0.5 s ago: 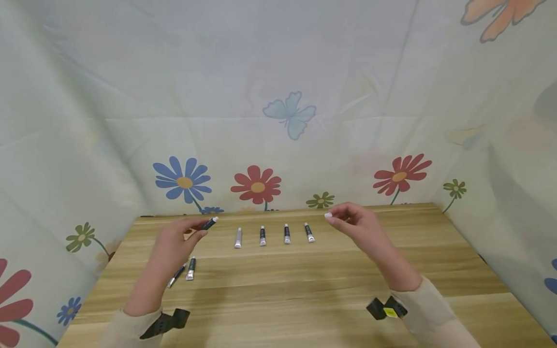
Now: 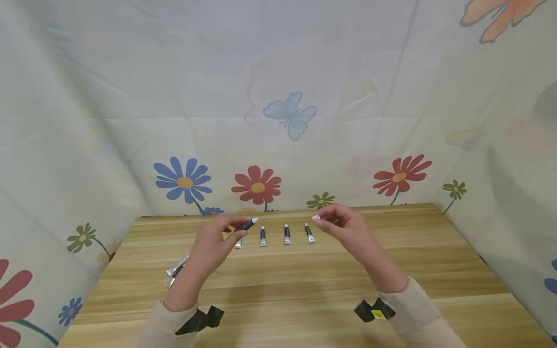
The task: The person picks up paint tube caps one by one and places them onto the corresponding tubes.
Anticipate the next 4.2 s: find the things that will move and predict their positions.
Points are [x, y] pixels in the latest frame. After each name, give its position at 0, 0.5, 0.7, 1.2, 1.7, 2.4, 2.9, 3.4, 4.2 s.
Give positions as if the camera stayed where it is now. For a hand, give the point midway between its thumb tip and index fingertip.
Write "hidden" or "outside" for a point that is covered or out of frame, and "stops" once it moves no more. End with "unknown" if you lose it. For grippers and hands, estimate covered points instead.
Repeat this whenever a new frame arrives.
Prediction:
dark green paint tube: [248, 225] [275, 231] [279, 233] [285, 232] [287, 233] stops
small white cap: [316, 218] [305, 225] [301, 226] [298, 228] [298, 227] [300, 225] [298, 227] stops
left hand: [243, 225] [270, 233] [275, 233] [280, 234] [284, 234] [287, 234] [285, 236] stops
right hand: [309, 219] [298, 225] [296, 227] [292, 229] stops

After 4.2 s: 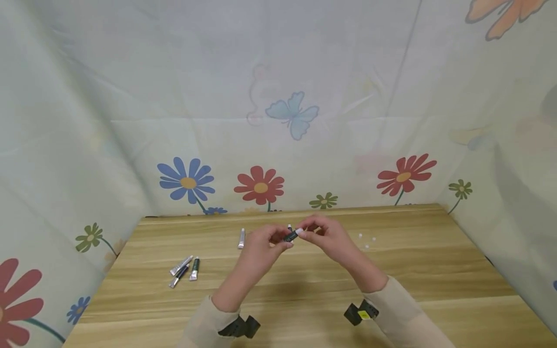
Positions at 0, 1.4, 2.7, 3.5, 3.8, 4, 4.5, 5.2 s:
dark green paint tube: [291, 236] [234, 238] [292, 256] [312, 255] [315, 257] stops
small white cap: [299, 231] [235, 230] [291, 244] [311, 244] [314, 246] stops
left hand: [286, 238] [230, 242] [287, 256] [307, 256] [309, 258] stops
right hand: [292, 229] [367, 233] [372, 237] [370, 236] stops

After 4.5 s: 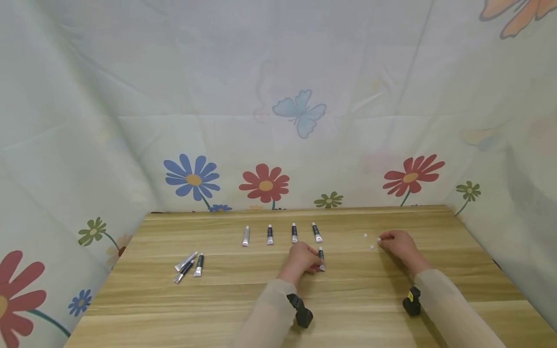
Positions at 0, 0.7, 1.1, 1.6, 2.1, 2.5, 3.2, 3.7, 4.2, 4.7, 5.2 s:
silver paint tube: [185, 261] [185, 261] [185, 261] [185, 261] [185, 261] [185, 261] [189, 258] [187, 258] [183, 245] [221, 230] [266, 236]
small white cap: [379, 239] [378, 239] [388, 233] [402, 230] [395, 240] [386, 247] [358, 250] [340, 246] [337, 237] [335, 225] [324, 226]
left hand: [316, 258] [316, 259] [300, 254] [257, 258] [209, 261] [180, 258] [181, 255] [181, 258] [179, 245] [216, 233] [261, 237]
right hand: [373, 239] [372, 238] [381, 233] [393, 229] [386, 238] [376, 246] [348, 248] [333, 244] [329, 236] [327, 225] [316, 227]

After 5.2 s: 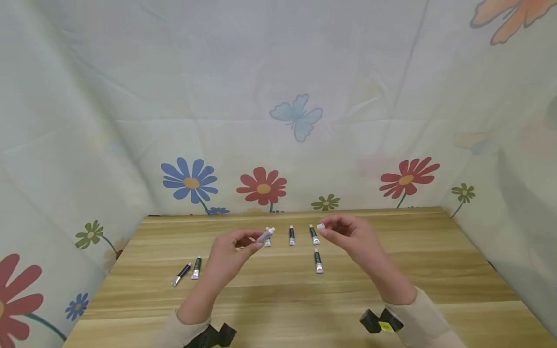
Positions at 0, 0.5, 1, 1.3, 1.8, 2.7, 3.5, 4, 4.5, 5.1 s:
silver paint tube: [264, 237] [286, 242] [290, 244] [292, 244] [290, 241] [292, 244] [293, 248] [285, 247] [279, 254] [290, 260]
small white cap: [321, 227] [305, 236] [301, 238] [302, 236] [299, 233] [300, 237] [302, 242] [288, 236] [280, 240] [290, 247]
left hand: [258, 239] [280, 243] [283, 244] [286, 244] [284, 242] [285, 244] [287, 250] [280, 250] [274, 255] [285, 261]
right hand: [313, 228] [298, 236] [294, 238] [295, 236] [291, 236] [293, 237] [293, 239] [306, 232] [347, 232] [366, 237]

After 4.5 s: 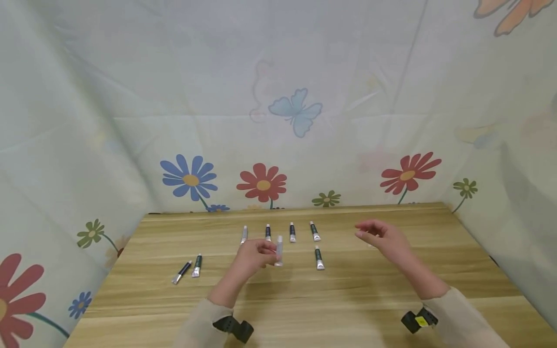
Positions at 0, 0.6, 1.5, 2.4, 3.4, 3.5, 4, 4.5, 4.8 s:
silver paint tube: [279, 251] [291, 257] stops
small white cap: [280, 238] [291, 245] stops
small white cap: [369, 245] [369, 245] [369, 245] [371, 245] [374, 229] [373, 226] [370, 221] [361, 221] [357, 223]
left hand: [275, 252] [285, 258] [289, 260] [289, 260] [242, 249] [231, 248] [186, 258] [178, 268] [178, 268]
right hand: [347, 229] [367, 234] [369, 244] [363, 244] [366, 230] [366, 227] [359, 223] [351, 223] [348, 225]

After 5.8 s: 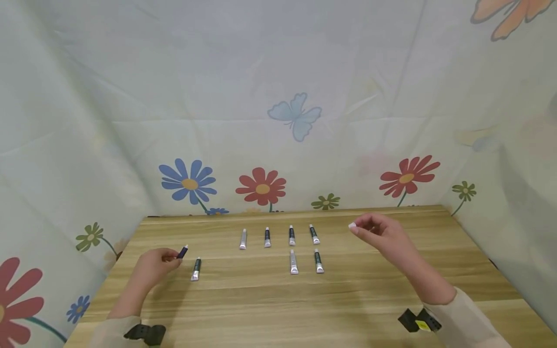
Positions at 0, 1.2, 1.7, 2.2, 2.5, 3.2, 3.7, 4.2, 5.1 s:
dark purple paint tube: [182, 253] [274, 239] [292, 244] stops
small white cap: [352, 226] [322, 229] [306, 236] [304, 236] [303, 234] [307, 233] [305, 234] stops
left hand: [177, 257] [269, 241] [286, 245] stops
right hand: [344, 227] [316, 231] [302, 238] [299, 237] [296, 234] [294, 236] [292, 240] [296, 239] [293, 232]

